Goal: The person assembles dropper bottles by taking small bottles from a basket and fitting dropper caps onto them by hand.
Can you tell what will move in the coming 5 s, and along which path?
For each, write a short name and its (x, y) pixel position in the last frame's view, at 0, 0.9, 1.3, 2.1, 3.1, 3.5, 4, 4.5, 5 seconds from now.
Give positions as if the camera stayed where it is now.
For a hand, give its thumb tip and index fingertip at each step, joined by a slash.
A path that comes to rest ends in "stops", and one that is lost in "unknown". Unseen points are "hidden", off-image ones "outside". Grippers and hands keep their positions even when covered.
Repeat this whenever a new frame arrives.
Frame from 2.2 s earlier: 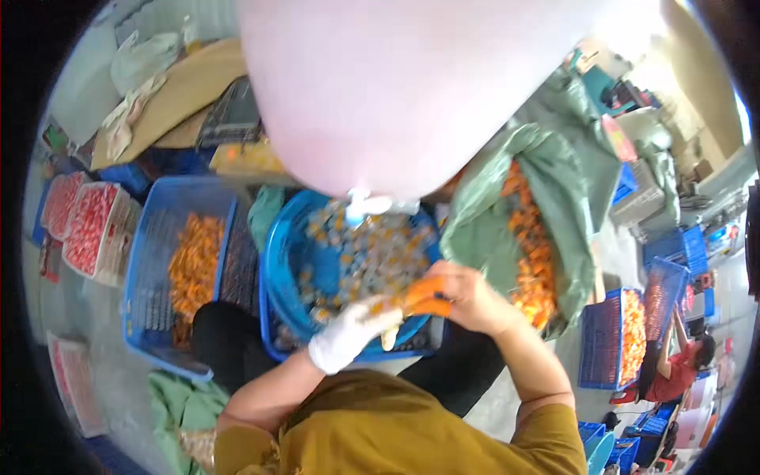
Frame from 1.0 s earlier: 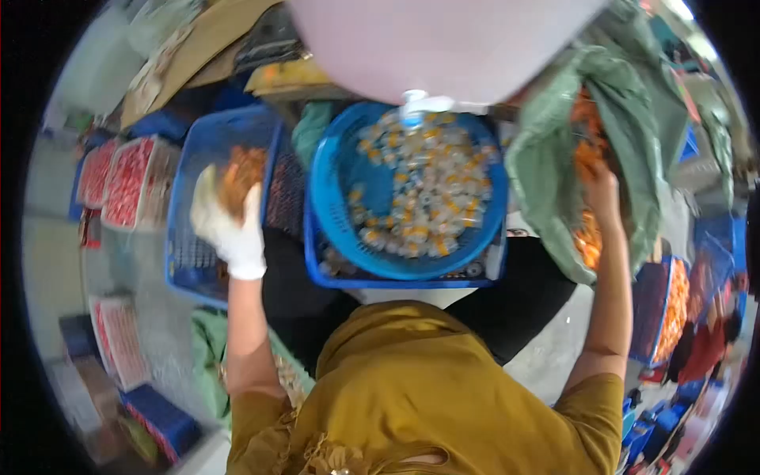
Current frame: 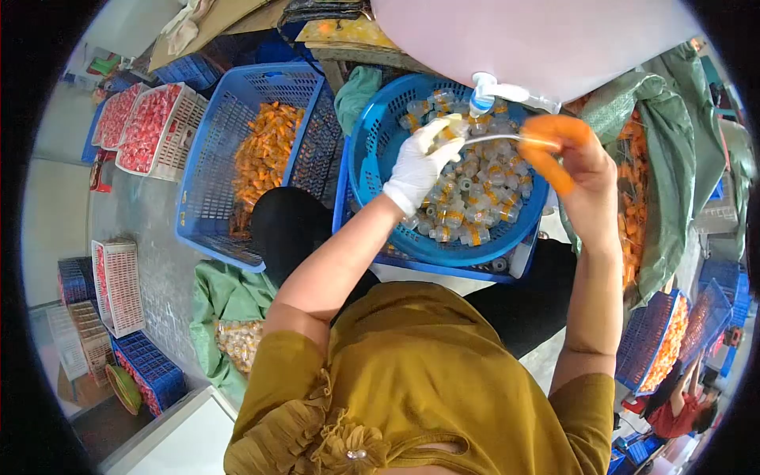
small clear bottle with orange label: (452, 133) (462, 128) (462, 129) (459, 183) (492, 233) (312, 134) hidden hidden hidden
orange cap with thin tube: (534, 140) (489, 64) (481, 82) (528, 170) (516, 236) (332, 114) hidden hidden hidden
small clear bottle with orange label: hidden hidden hidden hidden hidden hidden hidden (444, 137) (462, 126)
orange cap with thin tube: hidden hidden hidden hidden hidden hidden hidden (570, 146) (482, 81)
white tap lever: (509, 91) (490, 85) (492, 90) (510, 93) (510, 93) (510, 93) (510, 93) (510, 93) (491, 90)
left hand: (460, 146)/(460, 124) (466, 144)/(460, 115) (474, 142)/(465, 113) (458, 177)/(471, 181) (485, 248)/(501, 223) (339, 147)/(309, 120) (399, 179)/(388, 165) (453, 147)/(453, 131) (468, 141)/(466, 116)
right hand: (539, 149)/(541, 121) (490, 81)/(487, 57) (484, 93)/(479, 74) (530, 182)/(530, 164) (515, 252)/(515, 236) (596, 172)/(597, 157) (626, 171)/(630, 165) (565, 157)/(569, 133) (483, 91)/(479, 68)

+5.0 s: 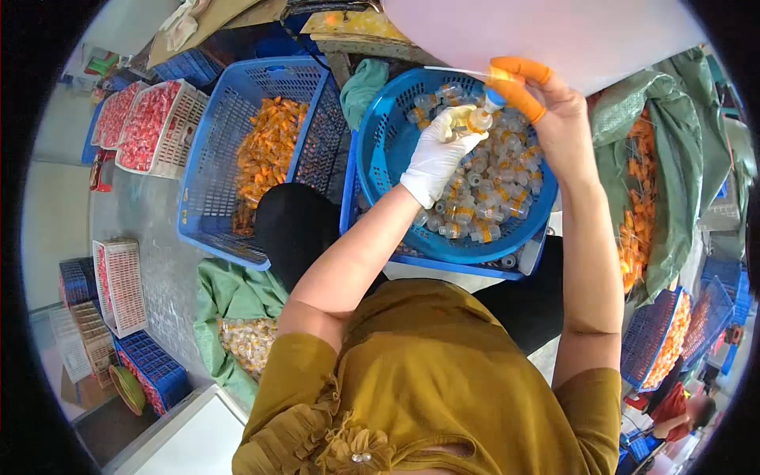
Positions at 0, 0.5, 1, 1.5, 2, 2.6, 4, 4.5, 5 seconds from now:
small clear bottle with orange label: (475, 121) (477, 121) (456, 157) (498, 226) (469, 179) hidden hidden hidden hidden
orange cap with thin tube: (501, 76) (505, 75) (542, 159) (525, 216) (493, 178) hidden hidden hidden hidden
small clear bottle with orange label: hidden hidden hidden hidden hidden hidden (475, 122) (456, 145) (493, 213)
orange cap with thin tube: hidden hidden hidden hidden hidden hidden (507, 75) (515, 147) (519, 203)
white tap lever: (508, 85) (512, 86) (527, 87) (527, 87) (527, 87) (527, 87) (512, 85) (527, 87) (527, 87)
left hand: (482, 137)/(479, 111) (486, 135)/(481, 107) (465, 161)/(469, 156) (499, 214)/(512, 230) (449, 185)/(454, 159) (417, 216)/(418, 203) (485, 137)/(478, 107) (468, 148)/(468, 137) (493, 192)/(510, 218)
right hand: (503, 87)/(498, 63) (504, 87)/(501, 65) (538, 170)/(540, 154) (529, 230)/(529, 208) (532, 211)/(513, 220) (628, 212)/(639, 203) (512, 88)/(504, 65) (519, 160)/(521, 143) (531, 211)/(527, 193)

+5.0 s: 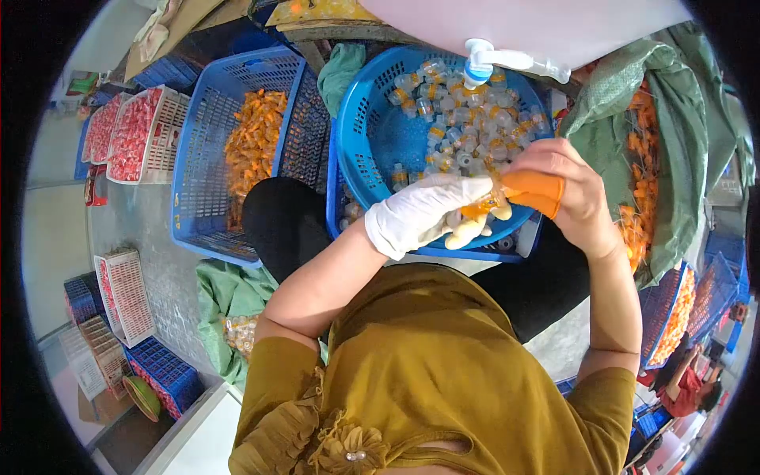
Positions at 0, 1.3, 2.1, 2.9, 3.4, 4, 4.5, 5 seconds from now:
small clear bottle with orange label: (479, 202) (251, 140) hidden hidden hidden hidden hidden hidden
orange cap with thin tube: (507, 190) (259, 115) hidden hidden hidden hidden hidden hidden
small clear bottle with orange label: hidden hidden (426, 117) (454, 102) (455, 101) (477, 191) (476, 184) (430, 140)
orange cap with thin tube: hidden hidden (650, 160) (474, 45) (483, 46) (510, 183) (511, 184) (457, 133)
white tap lever: (511, 58) (511, 58) (511, 58) (488, 56) (493, 57) (510, 60) stops
left hand: (476, 179)/(499, 205) (287, 139)/(244, 127) (438, 137)/(435, 121) (464, 116)/(451, 82) (467, 117)/(453, 86) (474, 175)/(492, 199) (490, 198)/(494, 195) (431, 158)/(424, 125)
right hand: (521, 198)/(515, 179) (595, 188)/(580, 179) (641, 165)/(645, 151) (478, 60)/(470, 34) (489, 65)/(484, 30) (518, 194)/(515, 176) (524, 203)/(531, 180) (548, 191)/(552, 151)

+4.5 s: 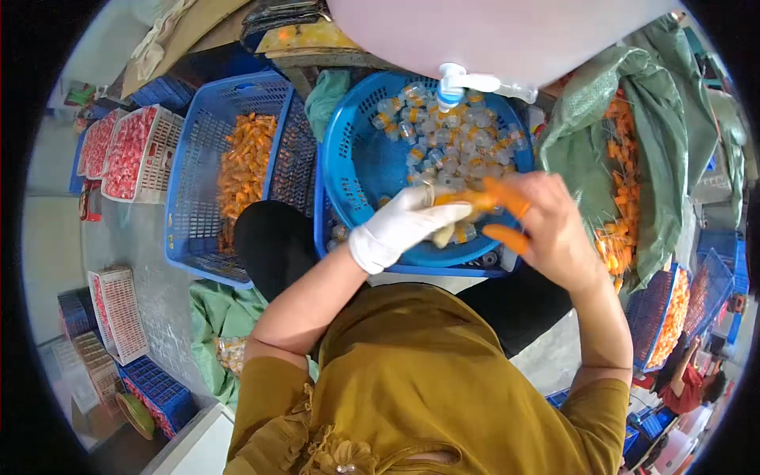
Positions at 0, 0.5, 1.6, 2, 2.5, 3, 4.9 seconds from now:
small clear bottle with orange label: (452, 202) (409, 162) hidden hidden hidden hidden hidden
orange cap with thin tube: (482, 199) (434, 154) hidden hidden hidden hidden hidden
small clear bottle with orange label: hidden hidden (419, 129) (432, 126) (434, 125) (424, 146) (459, 225)
orange cap with thin tube: hidden hidden (562, 137) (445, 66) (446, 71) (458, 142) (494, 224)
white tap lever: (479, 82) (479, 82) (479, 82) (465, 80) (461, 81) (480, 81) (480, 81)
left hand: (465, 214)/(470, 211) (410, 180)/(402, 149) (429, 148)/(427, 120) (438, 145)/(424, 109) (443, 141)/(428, 103) (441, 154)/(433, 139) (477, 244)/(483, 229)
right hand: (496, 217)/(501, 195) (523, 204)/(525, 166) (556, 146)/(561, 119) (443, 88)/(443, 58) (448, 86)/(440, 63) (458, 166)/(457, 141) (507, 243)/(513, 225)

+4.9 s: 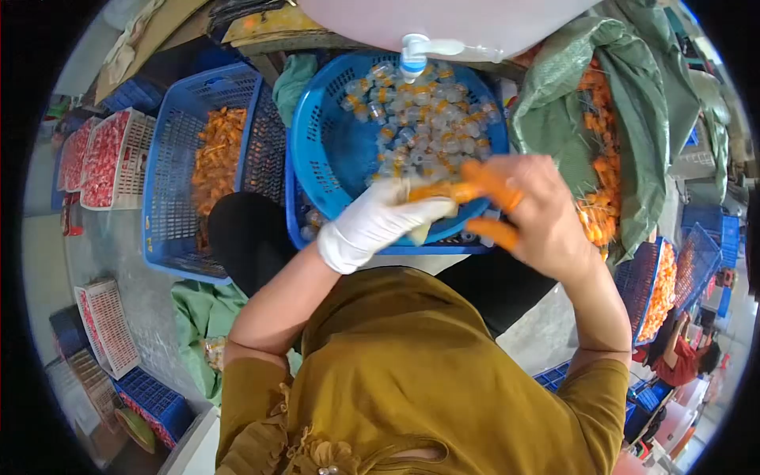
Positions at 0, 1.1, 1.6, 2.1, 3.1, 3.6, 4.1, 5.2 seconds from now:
small clear bottle with orange label: hidden hidden (391, 102) (401, 98) (408, 165) (436, 190) (438, 197) hidden
orange cap with thin tube: hidden hidden (481, 80) (411, 36) (469, 138) (473, 183) (467, 193) hidden
white tap lever: (443, 46) (443, 46) (443, 46) (424, 48) (443, 48) stops
left hand: (450, 213)/(456, 198) (417, 199)/(398, 175) (407, 118)/(400, 93) (410, 113)/(399, 84) (401, 156)/(420, 167) (454, 201)/(452, 184) (438, 213)/(441, 181) (390, 123)/(390, 111)
right hand: (481, 209)/(486, 190) (604, 166)/(604, 160) (476, 98)/(475, 67) (419, 50)/(408, 26) (478, 147)/(475, 130) (472, 187)/(465, 174) (469, 210)/(466, 187) (594, 166)/(596, 157)

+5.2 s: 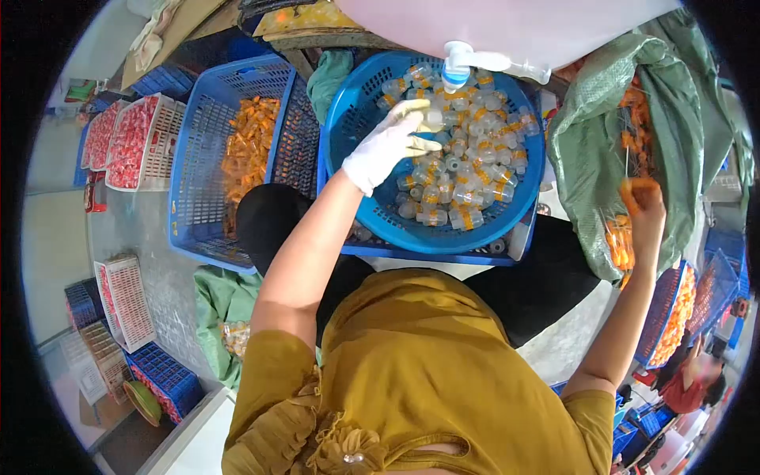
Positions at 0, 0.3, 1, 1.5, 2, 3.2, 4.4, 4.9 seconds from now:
small clear bottle with orange label: (426, 118) (433, 113) (438, 105) (437, 104) (453, 190) (453, 188) hidden hidden
orange cap with thin tube: (628, 188) (523, 114) (438, 54) (448, 68) (484, 181) (476, 185) hidden hidden
orange cap with thin tube: hidden hidden hidden hidden hidden hidden (542, 101) (446, 50)
white tap lever: (488, 61) (488, 61) (463, 63) (475, 62) (488, 61) (488, 61) (488, 61) (466, 59)
left hand: (428, 130)/(428, 116) (444, 128)/(441, 101) (447, 121)/(435, 85) (455, 119)/(443, 89) (450, 176)/(470, 192) (433, 203)/(445, 170) (447, 129)/(441, 102) (448, 120)/(436, 87)
right hand: (628, 189)/(631, 181) (519, 129)/(525, 97) (443, 61)/(437, 40) (451, 95)/(445, 57) (500, 193)/(492, 174) (514, 196)/(506, 176) (550, 116)/(551, 81) (445, 67)/(435, 44)

